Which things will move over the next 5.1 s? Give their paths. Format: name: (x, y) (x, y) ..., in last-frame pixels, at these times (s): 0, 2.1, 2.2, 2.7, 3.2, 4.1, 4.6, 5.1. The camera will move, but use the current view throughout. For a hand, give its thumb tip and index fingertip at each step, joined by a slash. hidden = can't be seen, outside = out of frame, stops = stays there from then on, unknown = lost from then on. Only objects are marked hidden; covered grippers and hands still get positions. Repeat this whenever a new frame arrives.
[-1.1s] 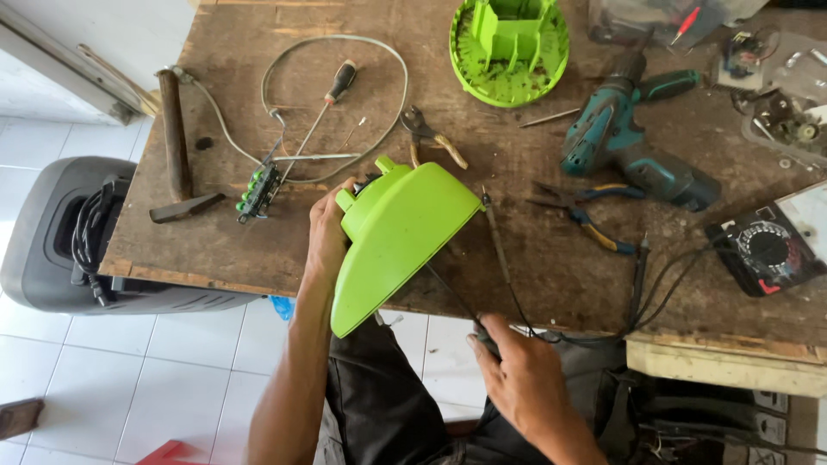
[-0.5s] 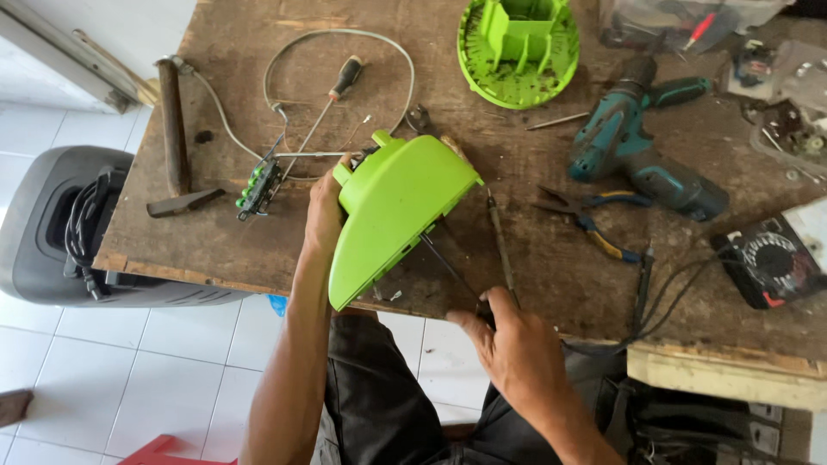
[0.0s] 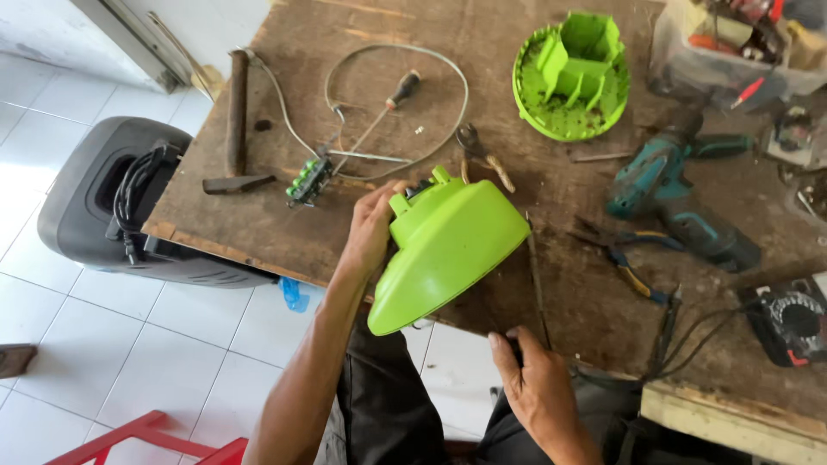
black-handled screwdriver with dark shaft: (507, 336) hidden hidden hidden (540, 305) (526, 307) (524, 313) (519, 314)
left hand: (403, 192)/(422, 198) (355, 243)/(372, 184) (364, 243)/(377, 187) (394, 230)/(377, 180) (317, 230)/(312, 235) (376, 225)/(370, 173) (344, 225)/(327, 187) (351, 231)/(350, 208)
right hand: (497, 351)/(504, 357) (536, 328)/(545, 367) (532, 326)/(544, 366) (534, 324)/(537, 307) (537, 331)/(540, 331) (527, 323)/(534, 347) (526, 328)/(538, 353) (521, 329)/(533, 353)

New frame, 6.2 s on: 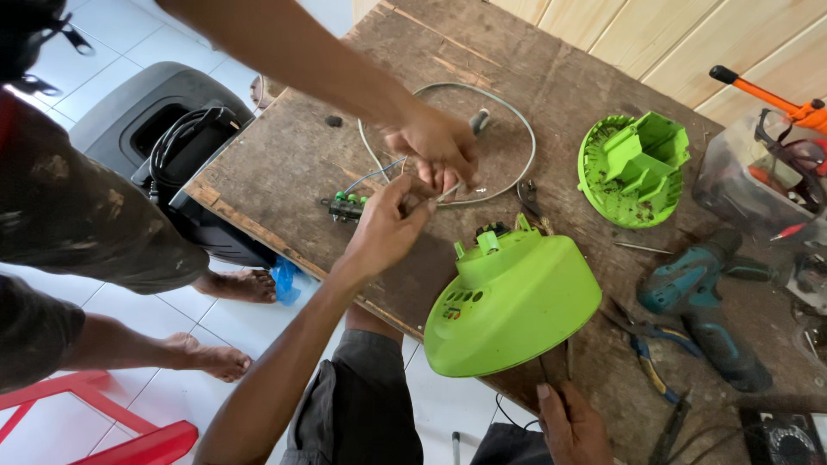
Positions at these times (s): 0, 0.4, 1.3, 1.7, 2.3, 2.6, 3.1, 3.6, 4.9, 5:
green plastic blender base housing: (513, 301) (513, 301) (513, 301) (513, 301) (513, 301) (513, 301) (500, 306) (498, 304) (492, 309) (487, 310)
black-handled screwdriver with dark shaft: (545, 378) (549, 383) (554, 378) (546, 383) (542, 378) (540, 378) (541, 390) (539, 388) (547, 400) (542, 397)
silver metal punch rod: (437, 198) (454, 201) (499, 186) (506, 181) (492, 207) stops
left hand: (432, 215)/(430, 209) (464, 210)/(466, 201) (491, 207)/(496, 194) (497, 203)/(499, 199) (485, 222)/(478, 174) (472, 387)/(436, 296) (447, 359)/(434, 312) (430, 371)/(433, 315) (448, 299)/(458, 288) (453, 298)/(457, 284)
right hand: (545, 395)/(549, 424) (548, 395)/(559, 428) (553, 394)/(551, 419) (545, 398)/(553, 429) (542, 395)/(544, 422) (539, 396)/(549, 428) (540, 409)/(556, 443) (537, 411)/(549, 445) (537, 416)/(539, 419) (535, 416)/(535, 416)

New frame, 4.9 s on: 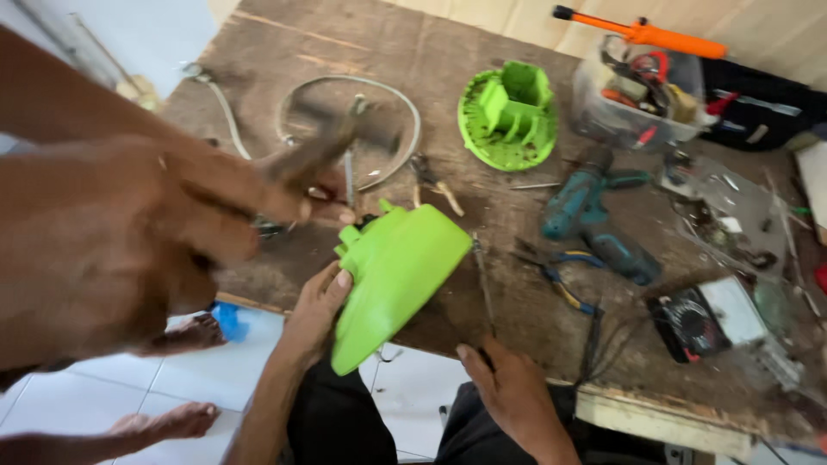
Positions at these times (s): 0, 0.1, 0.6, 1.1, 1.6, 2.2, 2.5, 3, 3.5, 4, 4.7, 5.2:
left hand: (346, 281)/(364, 269) (347, 278)/(362, 265) (350, 270)/(359, 270) (352, 274)/(347, 278) (354, 275)/(369, 271) (353, 275)/(358, 275) (357, 275)/(377, 275) (359, 277)/(382, 282) stops
right hand: (464, 361)/(473, 363) (463, 361)/(470, 362) (469, 356)/(476, 359) (473, 356)/(487, 340) (472, 356)/(489, 340) (469, 361)/(473, 372) (469, 364)/(472, 381) (468, 367)/(467, 374) (469, 366)/(471, 380) (470, 371)/(473, 391) stops

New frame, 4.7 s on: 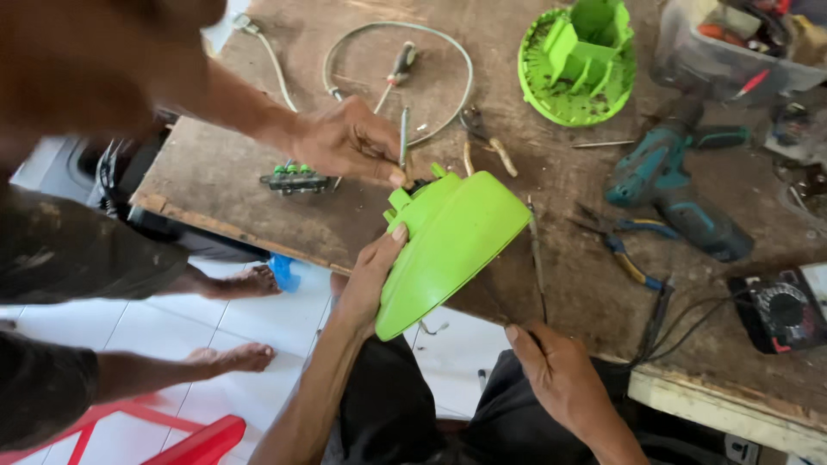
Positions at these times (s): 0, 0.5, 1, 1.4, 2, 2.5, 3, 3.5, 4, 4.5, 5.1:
left hand: (399, 234)/(423, 235) (402, 234)/(426, 238) (401, 232)/(427, 236) (402, 232)/(427, 238) (403, 233)/(428, 238) (403, 229)/(429, 233) (400, 229)/(431, 235) (400, 229)/(430, 236) (401, 229)/(430, 237) (401, 229)/(432, 236) (383, 190)/(413, 197)

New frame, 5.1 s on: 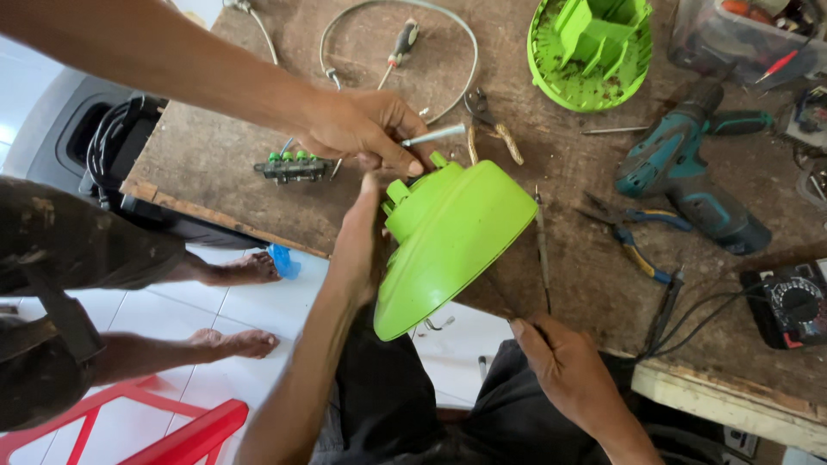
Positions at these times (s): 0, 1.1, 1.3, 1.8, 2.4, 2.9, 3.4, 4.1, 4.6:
left hand: (387, 187)/(418, 193) (405, 190)/(405, 187) (407, 188)/(415, 185) (403, 189)/(414, 183) (396, 199)/(406, 180) (396, 204)/(401, 187) (409, 199)/(411, 201) (415, 190)/(399, 195) (407, 167)/(415, 192)
right hand: (522, 342)/(518, 364) (521, 333)/(530, 366) (520, 331)/(528, 364) (520, 333)/(532, 364) (519, 340)/(519, 363) (518, 341)/(529, 369) (525, 338)/(537, 369) stops

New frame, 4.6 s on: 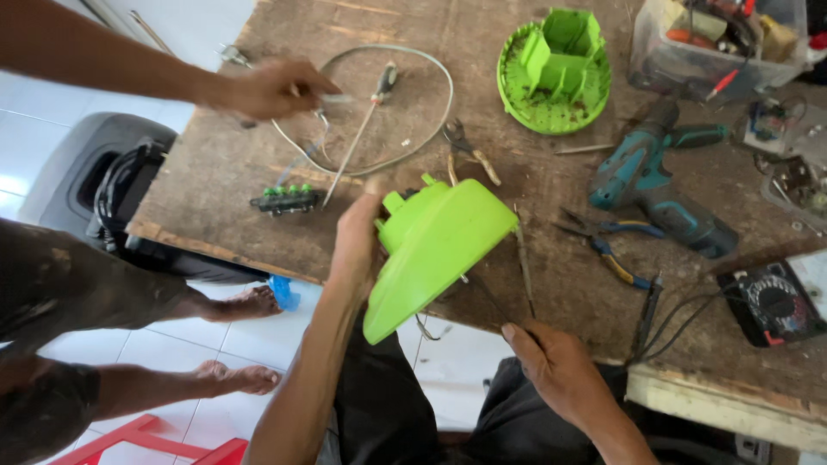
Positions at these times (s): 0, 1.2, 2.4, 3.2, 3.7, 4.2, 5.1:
green plastic blender base housing: (435, 251) (432, 245) (432, 243) (428, 244) (419, 247) (424, 248) hidden
black-handled screwdriver with dark shaft: (509, 320) (507, 314) (507, 314) (506, 312) (509, 313) (504, 318) (439, 319)
left hand: (385, 188)/(395, 211) (395, 203)/(400, 193) (392, 203)/(402, 199) (386, 192)/(404, 187) (391, 193)/(406, 194) (392, 203)/(408, 193) unknown
right hand: (511, 337)/(528, 370) (510, 335)/(529, 366) (510, 337)/(509, 358) (506, 332)/(526, 363) (511, 349)/(530, 332) (507, 348)/(508, 342) (457, 350)/(453, 336)

